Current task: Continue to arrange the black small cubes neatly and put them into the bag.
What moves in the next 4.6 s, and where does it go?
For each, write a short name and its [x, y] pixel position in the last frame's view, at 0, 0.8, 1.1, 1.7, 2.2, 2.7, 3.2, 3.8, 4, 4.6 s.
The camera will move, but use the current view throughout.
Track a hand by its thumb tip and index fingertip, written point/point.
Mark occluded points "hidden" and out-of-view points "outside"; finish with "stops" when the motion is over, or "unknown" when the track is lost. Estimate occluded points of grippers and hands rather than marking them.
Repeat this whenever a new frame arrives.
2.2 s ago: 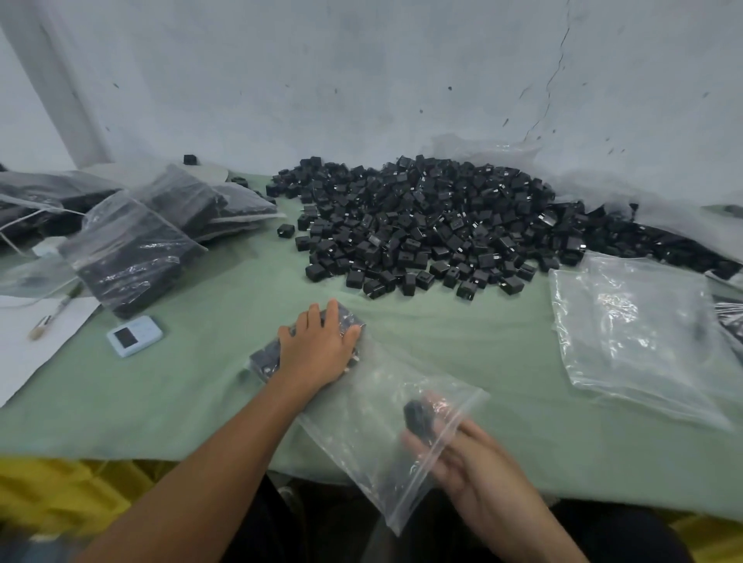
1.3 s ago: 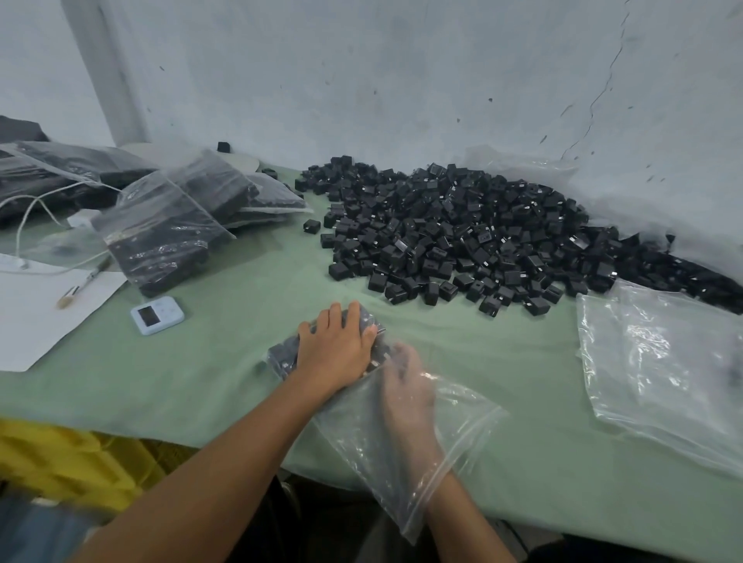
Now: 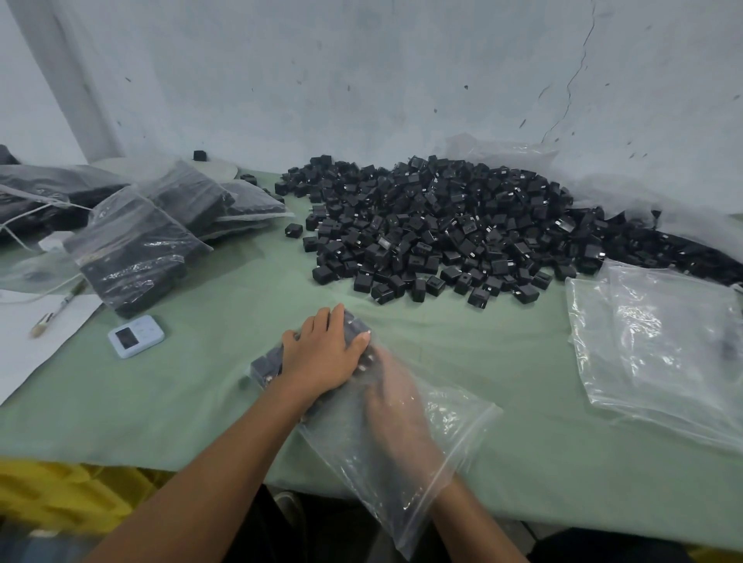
small black cube: hidden [421, 279] [461, 288] [422, 431] [386, 367] [394, 365] [396, 363] [392, 356] [392, 357] [375, 351]
right hand: [369, 363]/[352, 340] [405, 287]/[416, 274] [442, 297]/[443, 290] [411, 444]/[413, 420] [385, 357]/[381, 355] [387, 352]/[384, 347] [377, 359]/[379, 350] [380, 367]/[398, 346] [380, 369]/[394, 349] [372, 375]/[368, 368]

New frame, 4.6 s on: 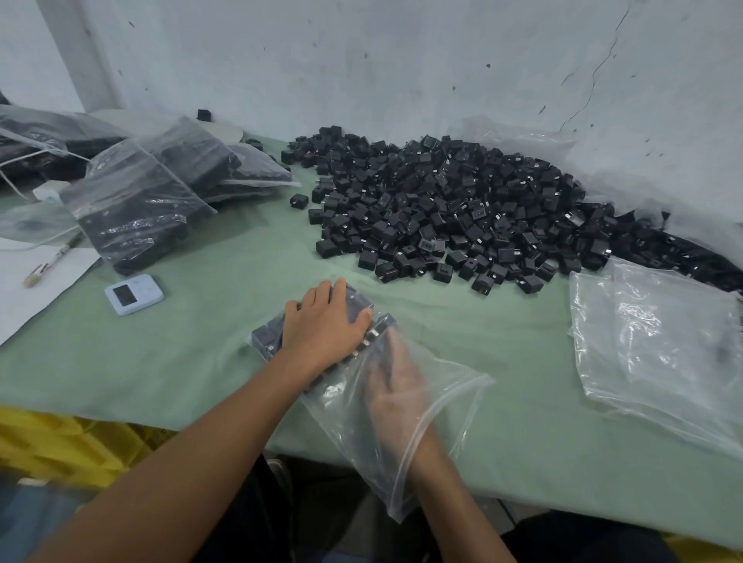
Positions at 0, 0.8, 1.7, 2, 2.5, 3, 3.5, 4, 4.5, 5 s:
small black cube: hidden hidden hidden hidden [419, 258] [532, 423] [428, 431] [340, 386] [330, 400] [327, 401]
left hand: [369, 305]/[342, 276] [363, 303]/[339, 276] [354, 299]/[345, 277] [353, 300]/[351, 277] [355, 299]/[350, 277] [392, 347]/[391, 333] [446, 555]/[418, 494] [415, 475]/[418, 486] [331, 432]/[340, 425] [296, 397]/[294, 354]
right hand: [374, 351]/[370, 344] [371, 363]/[391, 322] [408, 429]/[395, 386] [487, 320]/[469, 309] [415, 267]/[421, 255] [535, 444]/[531, 427] [422, 441]/[420, 416] [344, 397]/[341, 376] [330, 413]/[328, 404] [317, 414]/[320, 393]

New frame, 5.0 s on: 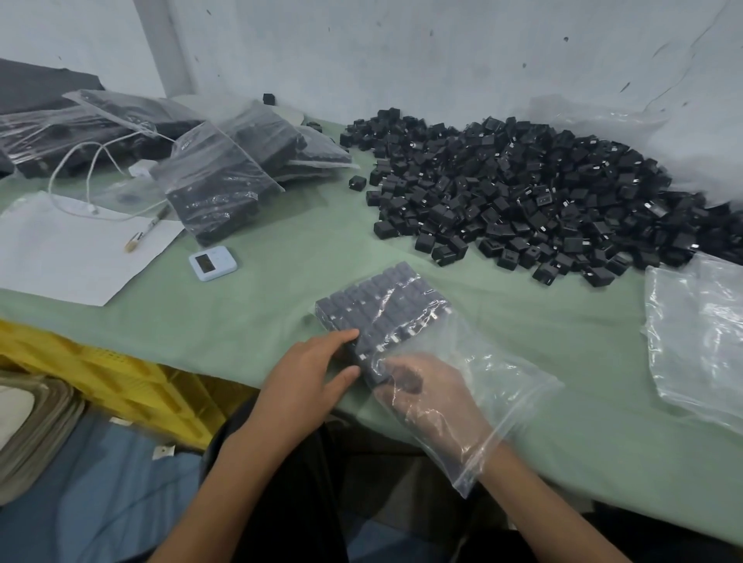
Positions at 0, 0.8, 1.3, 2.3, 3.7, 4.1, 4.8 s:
small black cube: hidden hidden hidden [599, 324] [394, 371] [390, 373] hidden
left hand: [356, 367]/[356, 327] [371, 355]/[357, 327] [375, 351]/[358, 321] [372, 352]/[358, 320] [370, 349]/[358, 319] [367, 356]/[357, 317] [386, 345]/[367, 309]
right hand: [377, 383]/[381, 365] [378, 387]/[387, 402] [451, 441]/[424, 417] [609, 344]/[597, 318] [402, 372]/[393, 355] [417, 363]/[399, 373] [510, 480]/[473, 460]

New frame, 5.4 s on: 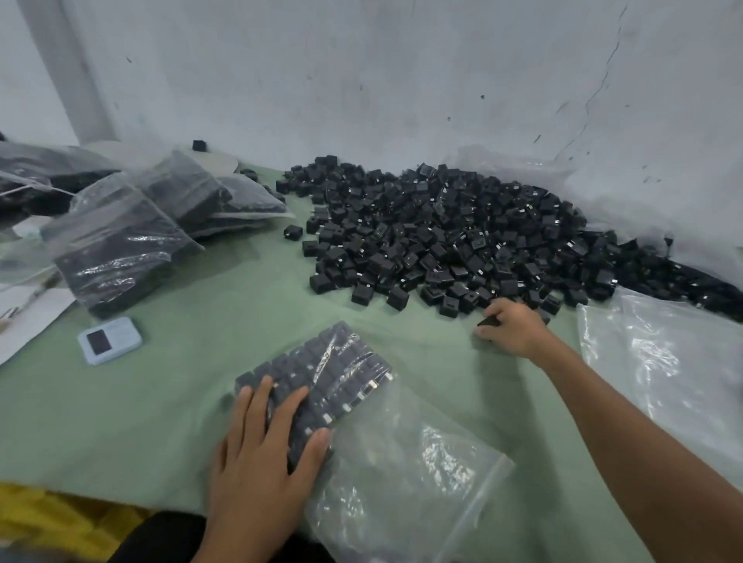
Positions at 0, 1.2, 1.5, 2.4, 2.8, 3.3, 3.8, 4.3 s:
small black cube: [490, 323] [441, 500] [377, 471] [340, 443] [334, 441] [347, 443] hidden hidden
small black cube: [449, 308] [449, 308] [449, 308] [449, 308] [449, 308] [449, 308] [449, 308] [472, 318]
left hand: [318, 437]/[303, 385] [319, 428]/[301, 384] [318, 429]/[301, 384] [316, 428]/[302, 384] [304, 425]/[301, 384] [335, 406]/[320, 371] [333, 406]/[316, 365] [333, 409]/[316, 366]
right hand: [475, 329]/[484, 316] [435, 513]/[424, 490] [377, 470]/[366, 458] [352, 450]/[338, 424] [349, 443]/[328, 432] [350, 454]/[329, 428] [478, 345]/[463, 338] [466, 327]/[468, 309]

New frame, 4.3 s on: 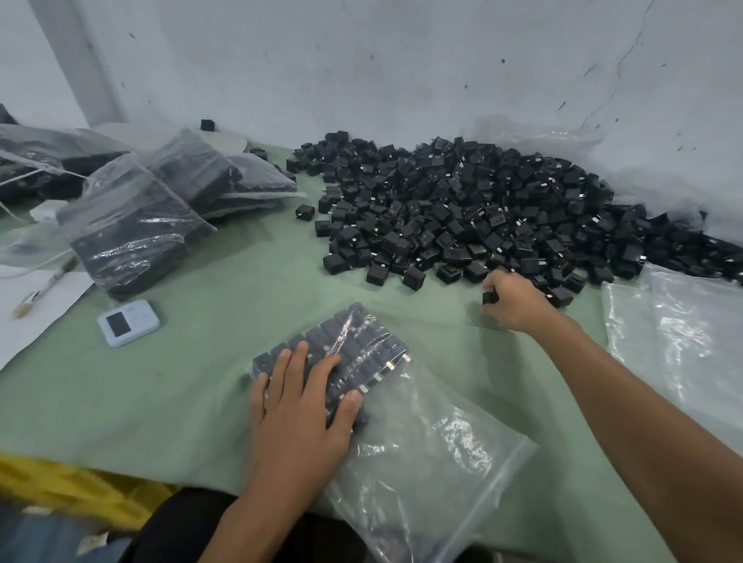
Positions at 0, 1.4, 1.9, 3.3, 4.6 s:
small black cube: [491, 297] [404, 410] [390, 407] [376, 400] hidden
left hand: [351, 389]/[332, 346] [351, 387]/[336, 351] [349, 387]/[336, 351] [350, 389]/[336, 352] [371, 383]/[337, 347]
right hand: [484, 306]/[487, 288] [390, 413]/[378, 402] [380, 417]/[371, 400] [380, 404]/[366, 392] [425, 533]/[408, 479]

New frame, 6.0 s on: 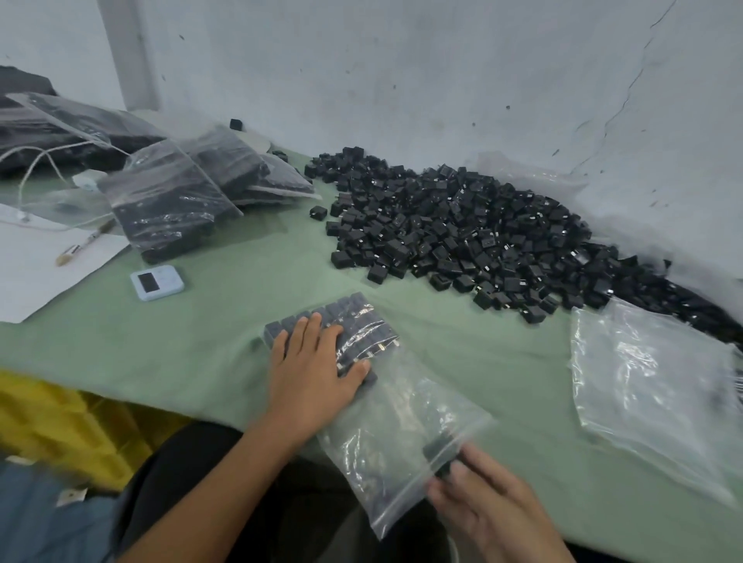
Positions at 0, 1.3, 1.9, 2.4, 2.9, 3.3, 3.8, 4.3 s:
clear zip bag partly filled with black cubes: [374, 402] [367, 398] [366, 388] [364, 393] [367, 382] [367, 394] [367, 391] [367, 382]
small black cube: [442, 454] [381, 367] [381, 362] hidden hidden hidden hidden hidden
small black cube: hidden hidden hidden [499, 293] [487, 291] [514, 308] [444, 459] [409, 358]
left hand: [365, 355]/[339, 319] [366, 358]/[350, 321] [376, 338]/[352, 310] stops
right hand: [445, 483]/[434, 454] [384, 372]/[377, 349] [382, 370]/[375, 340] [466, 456]/[445, 456] [487, 301]/[493, 286] [497, 316]/[501, 303] [443, 469]/[427, 442] [394, 365]/[386, 349]

